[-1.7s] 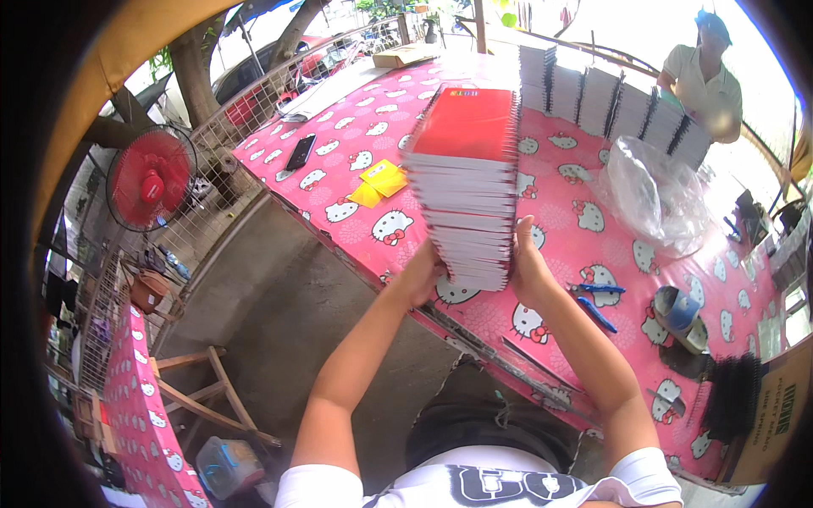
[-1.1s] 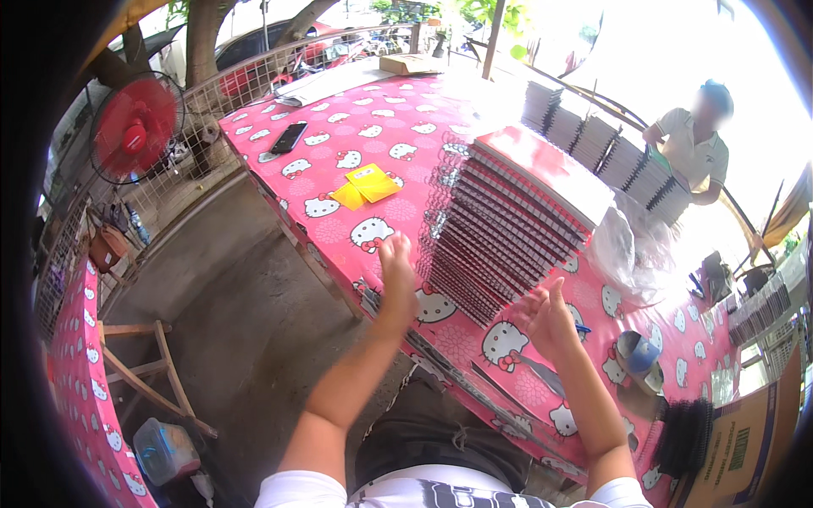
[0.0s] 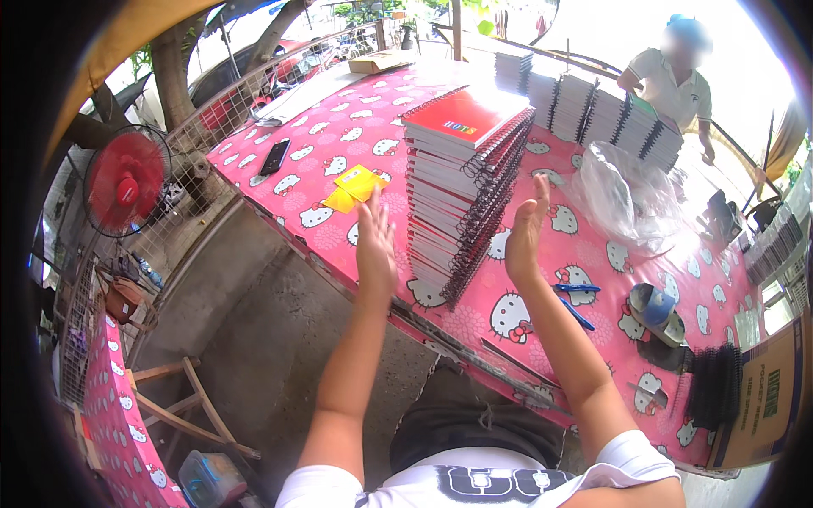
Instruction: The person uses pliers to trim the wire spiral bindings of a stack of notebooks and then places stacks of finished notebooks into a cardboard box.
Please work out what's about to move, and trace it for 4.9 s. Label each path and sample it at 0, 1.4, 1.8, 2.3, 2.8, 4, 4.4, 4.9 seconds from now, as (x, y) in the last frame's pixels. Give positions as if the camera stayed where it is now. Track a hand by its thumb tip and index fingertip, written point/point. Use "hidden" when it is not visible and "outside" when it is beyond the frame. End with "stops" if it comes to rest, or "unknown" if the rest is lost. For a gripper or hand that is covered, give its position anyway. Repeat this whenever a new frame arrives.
stack of red spiral notebooks: (462, 190) (465, 182) (464, 182) (474, 174) (467, 172) (475, 175) stops
blue-handled pliers: (570, 298) (570, 298) (570, 298) (570, 298) (570, 298) (590, 236) (569, 191) (553, 195)
left hand: (365, 203)/(374, 189) (442, 206)/(393, 162) (456, 192)/(408, 134) (450, 157)/(413, 102) (386, 128)/(395, 119) (467, 188)/(452, 160) (471, 191)/(461, 170) (467, 192)/(454, 172)
right hand: (535, 203)/(540, 177) (545, 136)/(518, 171) (548, 118)/(516, 157) (542, 90)/(508, 106) (509, 126)/(514, 82) (542, 253)/(557, 226) (509, 216)/(526, 175) (500, 220)/(544, 206)

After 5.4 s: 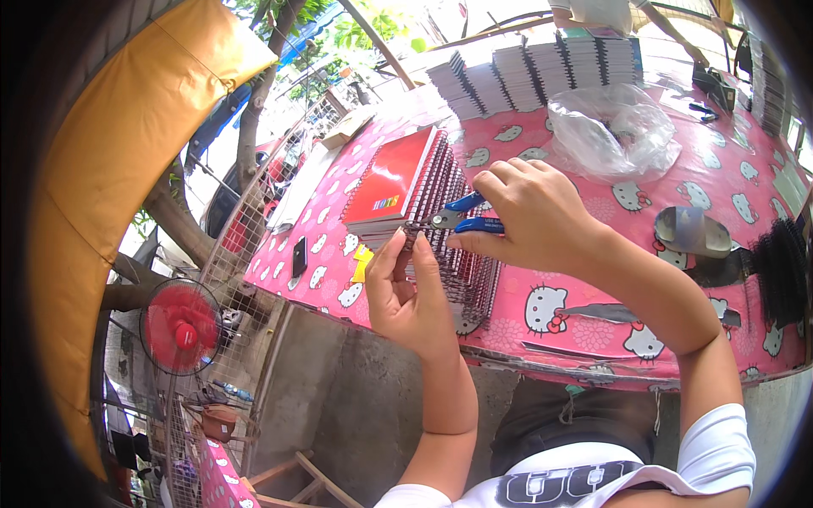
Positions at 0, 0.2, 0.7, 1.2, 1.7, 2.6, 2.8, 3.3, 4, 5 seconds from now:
blue-handled pliers: (462, 216) (465, 220) (467, 226) (470, 232) (473, 241) (483, 249) (484, 245) (490, 249) (486, 259) (493, 268)
bunch of black wire offcuts: hidden hidden (397, 280) (406, 282) (414, 284) (419, 298) (416, 295) hidden hidden (427, 307)
left hand: (419, 245)/(395, 235) (411, 244)/(389, 235) (408, 245)/(395, 242) (397, 255)/(392, 245) (435, 260)/(403, 252) (399, 274)/(396, 269) (433, 275)/(416, 269) (416, 275)/(405, 275) (423, 283)/(406, 275) (444, 287)/(427, 282)
right hand: (459, 245)/(490, 196) (467, 250)/(506, 216) (459, 255)/(496, 210) (467, 254)/(501, 218) (468, 263)/(499, 228) (477, 271)/(511, 241) (478, 264)/(503, 222) (484, 274)/(510, 232) (480, 281)/(510, 242) (489, 288)/(522, 258)

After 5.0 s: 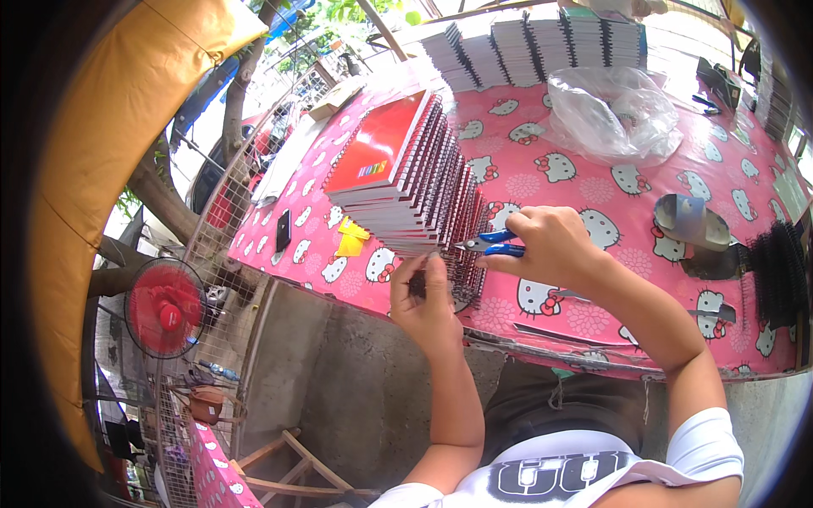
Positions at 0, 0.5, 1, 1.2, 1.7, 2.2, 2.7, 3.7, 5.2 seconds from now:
blue-handled pliers: (490, 244) (498, 248) (501, 253) (488, 256) (493, 263) (499, 270) (505, 268) (500, 276) (505, 276)
bunch of black wire offcuts: (418, 283) (412, 284) (420, 285) (429, 286) (430, 288) (428, 292) (425, 295) (442, 299) (439, 309)
left hand: (436, 262)/(419, 256) (435, 263)/(416, 259) (440, 265)/(422, 263) (443, 266)/(424, 264) (448, 270)/(427, 266) (450, 275)/(432, 271) (446, 279)/(428, 275) (458, 287)/(441, 283) (446, 296)/(438, 289)
right hand: (484, 264)/(520, 234) (491, 268)/(524, 236) (490, 274)/(522, 239) (486, 275)/(519, 248) (493, 284)/(524, 257) (497, 287)/(526, 262) (498, 285)/(527, 260) (495, 291)/(520, 262) (502, 297)/(522, 258)

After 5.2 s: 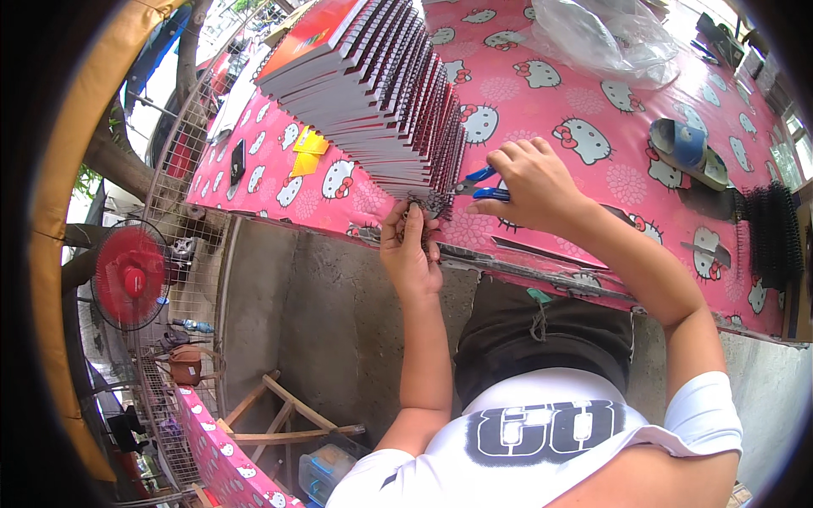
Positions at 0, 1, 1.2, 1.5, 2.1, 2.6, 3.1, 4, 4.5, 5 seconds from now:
blue-handled pliers: (480, 185) (473, 191) (488, 187) (476, 193) (476, 194) (477, 196) (475, 195) (557, 152) (562, 153) (565, 156)
bunch of black wire offcuts: (404, 225) (418, 215) (413, 216) (421, 214) (423, 216) (419, 218) (430, 216) (476, 222) (616, 23) hidden
left hand: (411, 209)/(402, 202) (434, 202)/(415, 200) (430, 206)/(412, 205) (439, 205)/(416, 202) (444, 208)/(422, 205) (436, 208)/(418, 207) (453, 212)/(421, 205) (502, 222)/(484, 202) (619, 10)/(608, 11) (665, 26)/(628, 10)
right hand: (477, 209)/(500, 166) (474, 208)/(502, 184) (480, 201)/(507, 176) (479, 215)/(505, 191) (479, 208)/(505, 189) (482, 211)/(510, 193) (483, 212)/(506, 189) (548, 130)/(550, 166) (563, 112)/(541, 151) (569, 114)/(544, 152)

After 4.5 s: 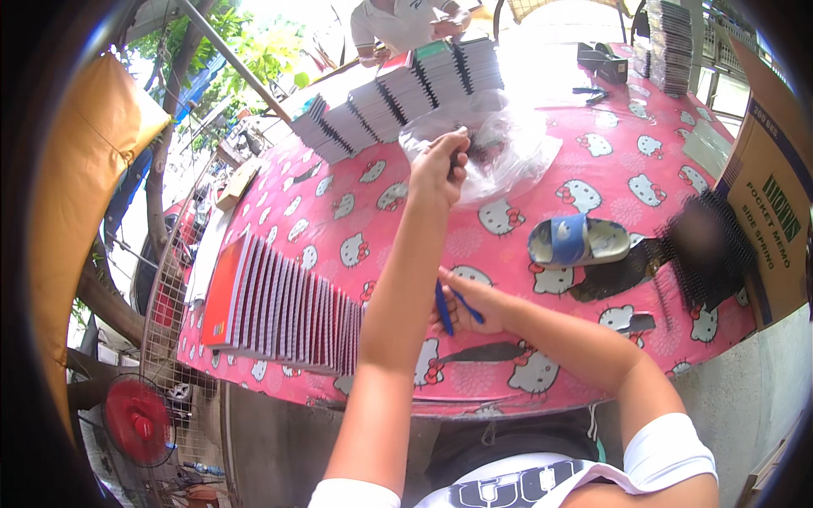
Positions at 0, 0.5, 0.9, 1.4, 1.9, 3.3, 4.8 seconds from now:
blue-handled pliers: (451, 302) (455, 304) (415, 309) (297, 324) (307, 329) (317, 332) (328, 336)
left hand: (465, 132)/(459, 136) (498, 138)/(472, 129) (225, 245)/(227, 221) (272, 285)/(262, 293) (278, 292)/(272, 299) (269, 293)/(279, 313) (274, 353)/(291, 323)
right hand: (443, 265)/(433, 307) (448, 264)/(436, 307) (397, 315)/(406, 307) (305, 348)/(284, 303) (307, 351)/(303, 317) (312, 350)/(313, 324) (325, 357)/(323, 321)

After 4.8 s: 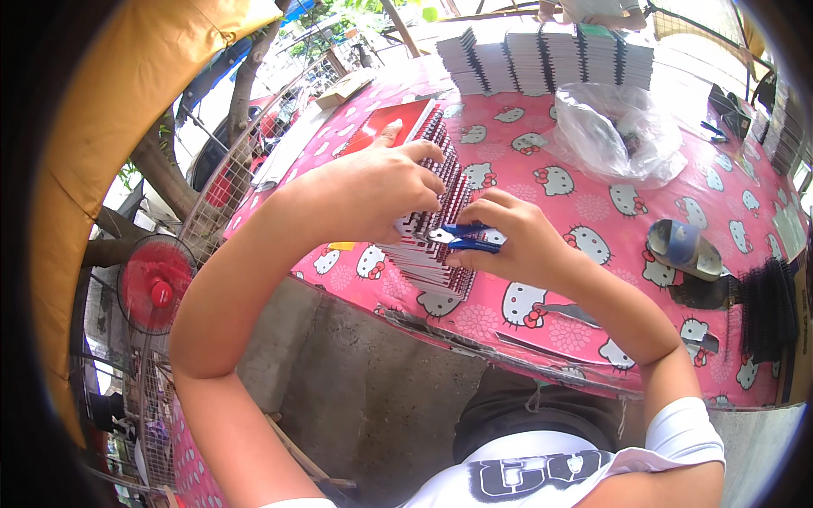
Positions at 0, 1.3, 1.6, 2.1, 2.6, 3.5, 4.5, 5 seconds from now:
blue-handled pliers: (466, 237) (469, 241) (470, 251) (476, 266) (460, 249) (477, 256) (483, 280) (491, 278)
left hand: (395, 236)/(430, 210) (411, 222)/(425, 220) (412, 226)/(435, 223) (408, 234)/(438, 225) (407, 225)/(435, 224) (409, 238)/(442, 230) (419, 248)/(451, 237) (420, 251)/(458, 236)
right hand: (456, 257)/(464, 221) (462, 261)/(470, 228) (462, 253)/(474, 247) (461, 249)/(473, 257) (463, 257)/(477, 252) (474, 275)/(481, 236) (463, 266)/(486, 274) (473, 270)/(494, 270)

